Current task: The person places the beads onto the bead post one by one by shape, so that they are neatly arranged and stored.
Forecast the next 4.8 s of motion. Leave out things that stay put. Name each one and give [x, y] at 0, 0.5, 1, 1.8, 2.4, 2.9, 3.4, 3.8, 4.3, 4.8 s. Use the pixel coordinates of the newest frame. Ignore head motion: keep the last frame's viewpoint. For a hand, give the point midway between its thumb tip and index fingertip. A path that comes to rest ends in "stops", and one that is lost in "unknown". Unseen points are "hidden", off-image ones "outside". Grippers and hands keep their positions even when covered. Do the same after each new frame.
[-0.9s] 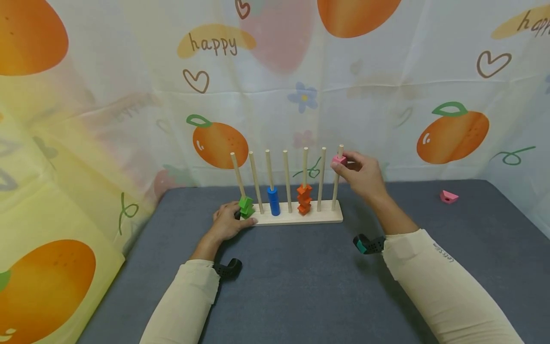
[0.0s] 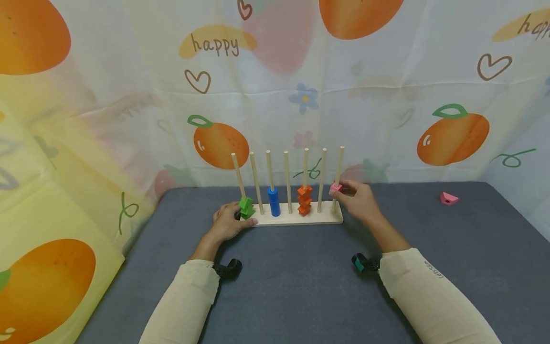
pink triangular bead: [336, 188] [333, 198] [333, 207] stops
pink triangular bead: [449, 199] [449, 199] [449, 199] [449, 199] [449, 199] [449, 199] [443, 202] [435, 202] [424, 203] [423, 204]
right hand: [325, 188] [325, 199] [326, 205] [357, 191] [436, 181] [442, 195] [430, 203] [427, 200] [415, 200] [419, 200]

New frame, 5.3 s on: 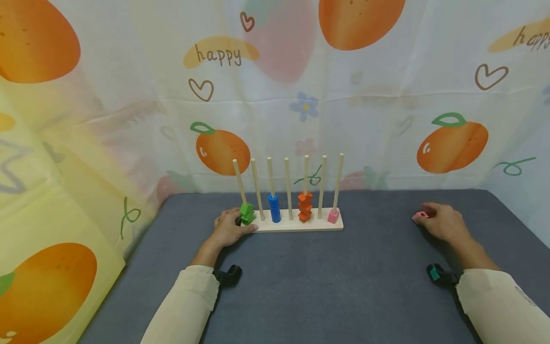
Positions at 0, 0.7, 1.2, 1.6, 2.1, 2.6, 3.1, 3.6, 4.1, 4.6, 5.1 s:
pink triangular bead: [420, 217] [409, 216] [379, 234] [377, 233] [377, 200] [369, 157] [353, 147] [342, 151] [338, 162] [335, 179] [333, 195]
right hand: [410, 212] [404, 211] [382, 221] [369, 233] [368, 204] [361, 162] [344, 149] [334, 151] [330, 162] [327, 178] [326, 195]

